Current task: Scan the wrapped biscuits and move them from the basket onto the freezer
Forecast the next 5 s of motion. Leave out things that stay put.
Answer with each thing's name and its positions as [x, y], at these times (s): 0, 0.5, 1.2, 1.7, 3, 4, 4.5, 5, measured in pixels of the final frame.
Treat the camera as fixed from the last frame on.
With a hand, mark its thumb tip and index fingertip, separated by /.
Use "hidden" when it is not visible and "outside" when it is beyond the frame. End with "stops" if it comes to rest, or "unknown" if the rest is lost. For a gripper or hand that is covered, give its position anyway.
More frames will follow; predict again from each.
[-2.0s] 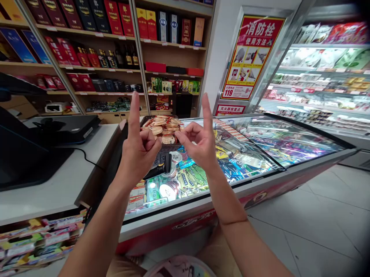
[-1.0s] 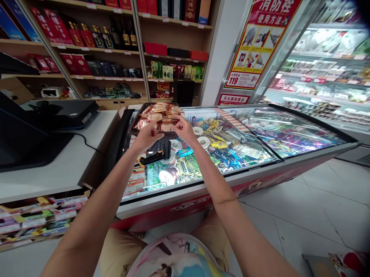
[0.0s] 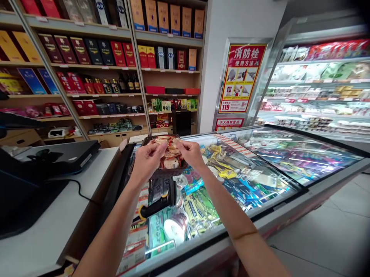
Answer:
black handheld barcode scanner: [164, 200] [164, 200] [164, 200] [164, 200] [153, 139] [160, 140] [152, 136] [166, 141]
wrapped round biscuit: hidden hidden hidden hidden [182, 135] [179, 145] [173, 140] [195, 136]
left hand: [166, 142]/[152, 157] [156, 135]/[158, 155] [155, 136]/[160, 154] [177, 184]/[168, 179] [159, 152]/[157, 151] [174, 146]/[167, 142] [167, 142]/[161, 142] unknown
right hand: [174, 140]/[184, 154] [177, 131]/[176, 151] [179, 133]/[177, 151] [186, 141]/[190, 147] [192, 133]/[194, 137] [181, 141]/[185, 137] [179, 146]/[177, 140] [197, 137]/[199, 136]

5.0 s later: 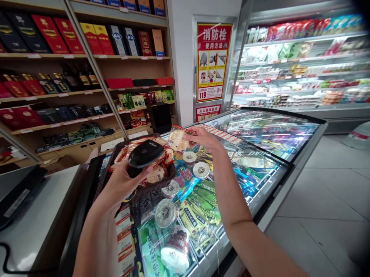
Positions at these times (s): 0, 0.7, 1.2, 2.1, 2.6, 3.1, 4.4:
black handheld barcode scanner: [138, 155] [164, 156] [152, 155] [137, 155] [141, 156] stops
wrapped round biscuit: [179, 139] [193, 138] [205, 141] stops
wrapped round biscuit: hidden hidden hidden [161, 144] [158, 144] [169, 142] hidden
right hand: [182, 137]/[183, 135] [194, 137]/[196, 136] [207, 146]/[212, 142] [168, 161]/[157, 155] [167, 146]/[165, 151] [176, 135]/[180, 131] unknown

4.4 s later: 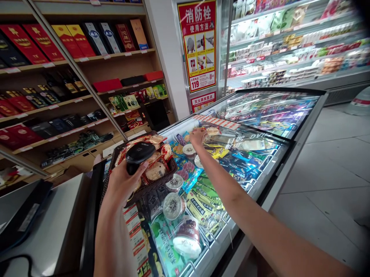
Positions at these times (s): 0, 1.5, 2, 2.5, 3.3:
black handheld barcode scanner: [139, 156] [143, 155] [143, 156] [131, 157] [130, 158]
wrapped round biscuit: hidden [164, 137] [167, 136] [189, 137] [188, 139]
left hand: [149, 163]/[142, 165] [152, 160]/[146, 159] [152, 161]/[146, 165] [142, 161]/[136, 165] [139, 164]/[134, 166]

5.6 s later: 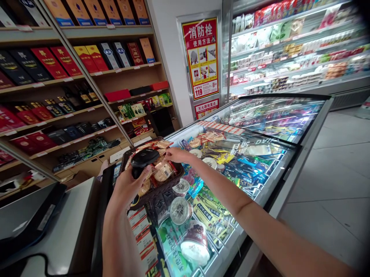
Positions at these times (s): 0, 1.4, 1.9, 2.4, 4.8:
black handheld barcode scanner: [143, 161] [160, 162] [126, 163] [128, 163] [138, 163]
wrapped round biscuit: [162, 152] [184, 142] [195, 142] stops
wrapped round biscuit: hidden hidden [163, 160] [159, 164] [197, 152]
left hand: [152, 167]/[146, 172] [169, 169]/[161, 177] [137, 169]/[130, 179] [139, 167]/[133, 177] [147, 171]/[140, 178]
right hand: [162, 160]/[169, 161] [192, 136]/[189, 134] [197, 135]/[199, 130] [153, 182]/[156, 166] unknown

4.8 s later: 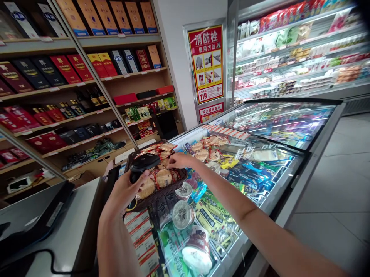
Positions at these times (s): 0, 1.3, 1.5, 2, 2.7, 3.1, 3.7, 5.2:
wrapped round biscuit: hidden [171, 148] [170, 148] [192, 154] [199, 163] stops
wrapped round biscuit: hidden hidden hidden hidden [155, 176] [153, 176] [161, 159] [201, 150]

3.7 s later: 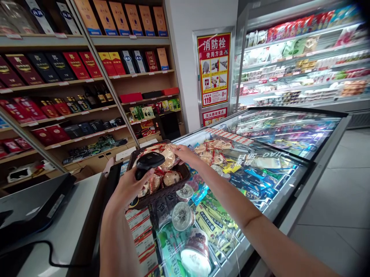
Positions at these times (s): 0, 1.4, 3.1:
wrapped round biscuit: [167, 157] [205, 152] [205, 155]
right hand: [172, 150]/[172, 153] [210, 146]/[210, 144] [176, 165]/[172, 165]

